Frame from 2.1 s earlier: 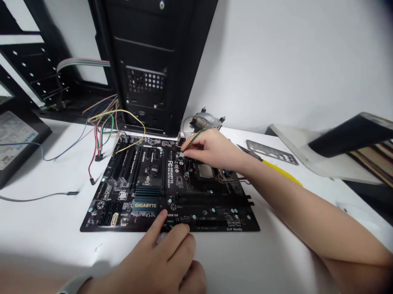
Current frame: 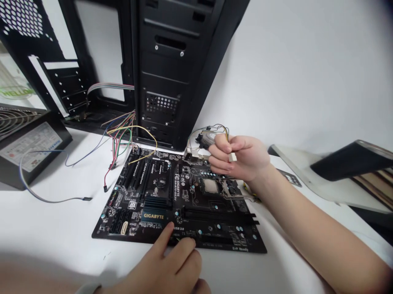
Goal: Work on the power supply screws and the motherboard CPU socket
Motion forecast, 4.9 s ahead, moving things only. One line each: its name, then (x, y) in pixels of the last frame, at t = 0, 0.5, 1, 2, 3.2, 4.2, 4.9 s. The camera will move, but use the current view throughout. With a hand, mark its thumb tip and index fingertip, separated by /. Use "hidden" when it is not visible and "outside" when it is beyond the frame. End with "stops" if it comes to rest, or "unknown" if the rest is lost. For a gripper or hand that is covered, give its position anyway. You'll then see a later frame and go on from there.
CPU fan cable with white connector: (226, 133) (226, 136) (218, 142) (202, 154) stops
left hand: (198, 272)/(191, 283) (196, 273)/(192, 285) (200, 278)/(192, 284) (199, 284)/(195, 286) (198, 286)/(195, 290) outside/(193, 290) (195, 293)/(193, 288)
right hand: (221, 149)/(228, 148) (220, 153)/(227, 153) (206, 160)/(204, 153) (191, 168)/(187, 170) (189, 168)/(183, 171) (192, 169)/(189, 174) (189, 169)/(184, 172)

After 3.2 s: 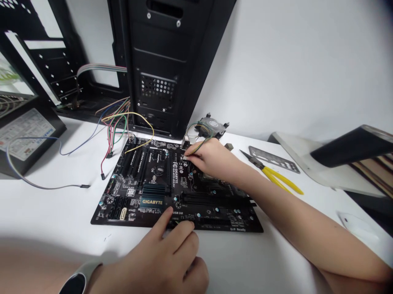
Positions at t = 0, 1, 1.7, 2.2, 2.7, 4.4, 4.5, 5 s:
CPU fan cable with white connector: (200, 145) (200, 146) (200, 143) (203, 137) (205, 142) stops
left hand: (195, 263)/(192, 266) (195, 275)/(191, 267) (193, 269)/(190, 265) (194, 262)/(190, 265) (193, 261)/(192, 263) (192, 266)/(190, 262) (194, 266)/(191, 262) (188, 254)/(207, 218)
right hand: (188, 156)/(181, 159) (190, 157)/(188, 162) (187, 157)/(183, 160) (205, 125)/(211, 125) (231, 109)/(235, 99) (268, 186)/(272, 196) (266, 187)/(269, 196) (266, 203)/(257, 204)

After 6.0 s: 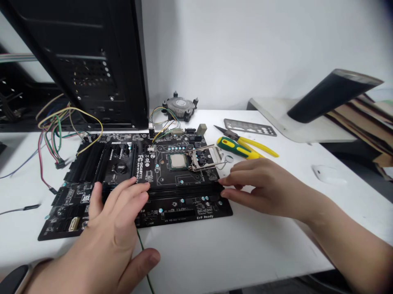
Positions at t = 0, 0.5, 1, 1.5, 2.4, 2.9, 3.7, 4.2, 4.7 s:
metal CPU socket load plate with lever: (204, 158) (204, 158) (204, 158) (204, 158) (204, 158) (204, 158) (202, 155) (193, 156) (175, 162)
left hand: (143, 231)/(150, 197) (140, 240)/(150, 202) (144, 229)/(153, 202) (143, 228)/(149, 204) (145, 233)/(155, 208) (145, 235)/(154, 208) (147, 239)/(158, 207) (153, 240)/(160, 209) (153, 239)/(160, 208)
right hand: (220, 189)/(225, 192) (225, 191)/(220, 191) (222, 195)/(227, 203) (222, 196)/(229, 203) (225, 197)/(231, 202) (230, 167)/(232, 173) (221, 176)/(207, 158) (205, 197)/(197, 153) (192, 218)/(179, 183)

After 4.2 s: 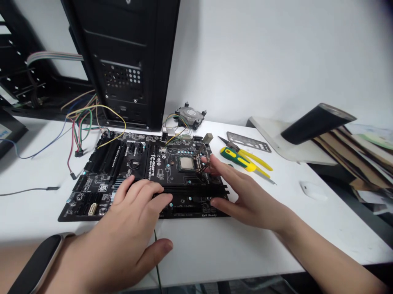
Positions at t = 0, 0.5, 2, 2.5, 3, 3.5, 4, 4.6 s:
metal CPU socket load plate with lever: (203, 159) (185, 163) (187, 163) (186, 163) (186, 163) (186, 163) (183, 164) (180, 165)
right hand: (212, 195)/(211, 155) (200, 212)/(187, 181) (203, 191)/(201, 157) (213, 182)/(215, 152) (221, 192)/(234, 154) (211, 195)/(204, 166) (196, 197)/(190, 166) (184, 212)/(174, 179)

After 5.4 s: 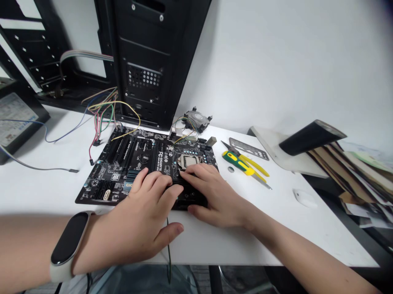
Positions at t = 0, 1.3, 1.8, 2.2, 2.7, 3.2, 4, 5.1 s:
left hand: (175, 216)/(181, 192) (175, 227)/(175, 176) (173, 234)/(179, 179) (177, 245)/(183, 180) (178, 236)/(181, 172) (179, 226)/(177, 171) (177, 222)/(178, 184) (181, 258)/(185, 194)
right hand: (189, 206)/(178, 178) (187, 170)/(178, 154) (187, 171)/(180, 154) (186, 170)/(183, 155) (185, 171)/(184, 156) (184, 170)/(183, 155) (184, 171)/(178, 148) (223, 153)/(218, 153)

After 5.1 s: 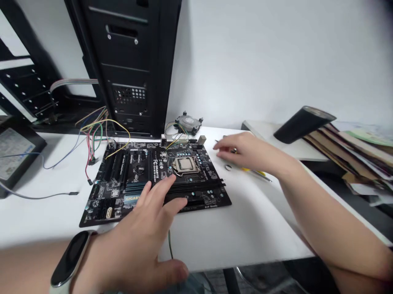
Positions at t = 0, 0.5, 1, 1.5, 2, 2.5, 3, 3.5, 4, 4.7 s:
silver coin cell battery: (228, 167) (217, 159) (200, 144) (148, 160) hidden hidden hidden hidden hidden (148, 166)
left hand: (186, 268)/(184, 200) outside/(195, 211) (186, 268)/(189, 192) (126, 166)/(137, 170) (125, 176)/(137, 176) (126, 176)/(136, 158) (127, 176)/(135, 157) (128, 178)/(137, 159) (129, 180)/(135, 154) (133, 175)/(140, 156)
right hand: (217, 154)/(213, 155) (227, 167)/(228, 173) (206, 151)/(202, 156) (153, 161)/(148, 163) (158, 180)/(158, 186) (157, 182)/(158, 191) (161, 191)/(158, 201) (153, 181)/(150, 189) (153, 171)/(151, 179) (148, 167)/(146, 165)

